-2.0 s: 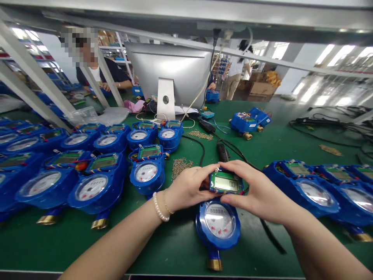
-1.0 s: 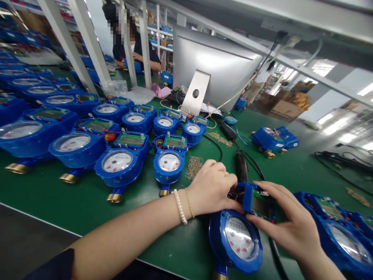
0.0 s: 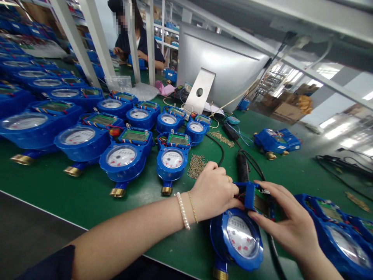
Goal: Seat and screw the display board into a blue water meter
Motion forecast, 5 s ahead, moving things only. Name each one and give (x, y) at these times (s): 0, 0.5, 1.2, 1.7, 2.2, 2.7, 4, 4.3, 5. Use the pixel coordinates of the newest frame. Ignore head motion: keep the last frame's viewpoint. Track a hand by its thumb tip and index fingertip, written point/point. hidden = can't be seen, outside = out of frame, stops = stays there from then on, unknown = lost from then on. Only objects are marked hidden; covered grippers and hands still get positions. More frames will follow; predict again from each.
green LCD display board in blue frame: (259, 201) (259, 199) (248, 196) (247, 196) (249, 197) (250, 198) (247, 200) stops
blue water meter: (237, 231) (237, 230) (235, 227) (237, 228) (239, 229) (246, 229) (243, 229) stops
left hand: (245, 206)/(230, 196) (245, 206)/(236, 200) (230, 193)/(228, 192) (229, 198)/(231, 191) (226, 196)/(232, 196) (235, 200)/(239, 198) (229, 191)/(231, 191) (231, 190)/(236, 186) (235, 201)/(236, 187)
right hand: (250, 207)/(256, 184) (250, 208)/(255, 185) (239, 203)/(238, 181) (239, 204)/(238, 183) (239, 204)/(238, 183) (240, 209)/(239, 186) (238, 209)/(237, 184) (238, 210)/(238, 183) (264, 200)/(253, 181)

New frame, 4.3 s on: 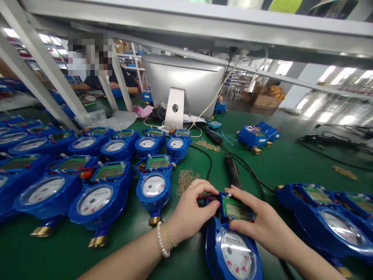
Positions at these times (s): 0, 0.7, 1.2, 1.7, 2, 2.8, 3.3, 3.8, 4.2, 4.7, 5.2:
blue water meter: (233, 245) (233, 244) (235, 238) (234, 239) (242, 238) (243, 240) (242, 240) (235, 233) (234, 233) (235, 236) (231, 238)
left hand: (216, 202)/(220, 197) (222, 213)/(222, 197) (218, 212)/(218, 197) (217, 212)/(216, 198) (219, 212)/(242, 213) (221, 215)/(246, 223) (221, 214)/(238, 208) (223, 224)/(219, 189) (225, 224)/(229, 192) (231, 222)/(232, 195) (233, 227)/(230, 198)
right hand: (227, 222)/(225, 190) (249, 203)/(236, 185) (254, 211)/(237, 190) (245, 223)/(230, 191) (252, 220)/(233, 190) (255, 225)/(234, 192) (246, 225)/(238, 194) (241, 223)/(236, 195) (240, 224)/(237, 196) (252, 221)/(237, 194) (231, 170)/(234, 166)

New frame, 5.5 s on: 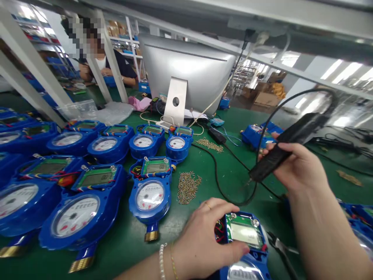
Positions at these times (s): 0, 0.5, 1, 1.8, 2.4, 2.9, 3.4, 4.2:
blue water meter: (244, 263) (243, 258) (242, 258) (243, 270) (243, 271) (241, 273) (243, 279) (244, 278)
black electric screwdriver: (286, 148) (243, 143) (240, 144) outside outside outside hidden hidden
small screw: hidden hidden (192, 171) (236, 202) (236, 205) (236, 204) outside hidden
left hand: (247, 255)/(242, 213) (249, 256)/(242, 211) (248, 255)/(242, 211) (240, 248)/(238, 211) (242, 246)/(238, 211) (240, 245)/(237, 211) (245, 249)/(244, 214) (245, 248)/(244, 215)
right hand: (274, 143)/(270, 140) (226, 142)/(232, 135) (226, 143)/(232, 135) outside outside outside unknown

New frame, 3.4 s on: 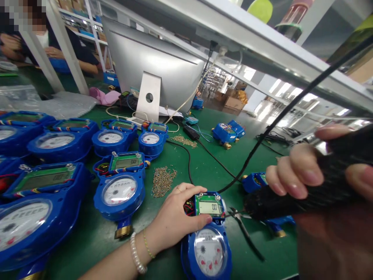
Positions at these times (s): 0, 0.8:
black electric screwdriver: (323, 175) (324, 155)
right hand: (345, 166)/(316, 136) (278, 172)/(269, 144)

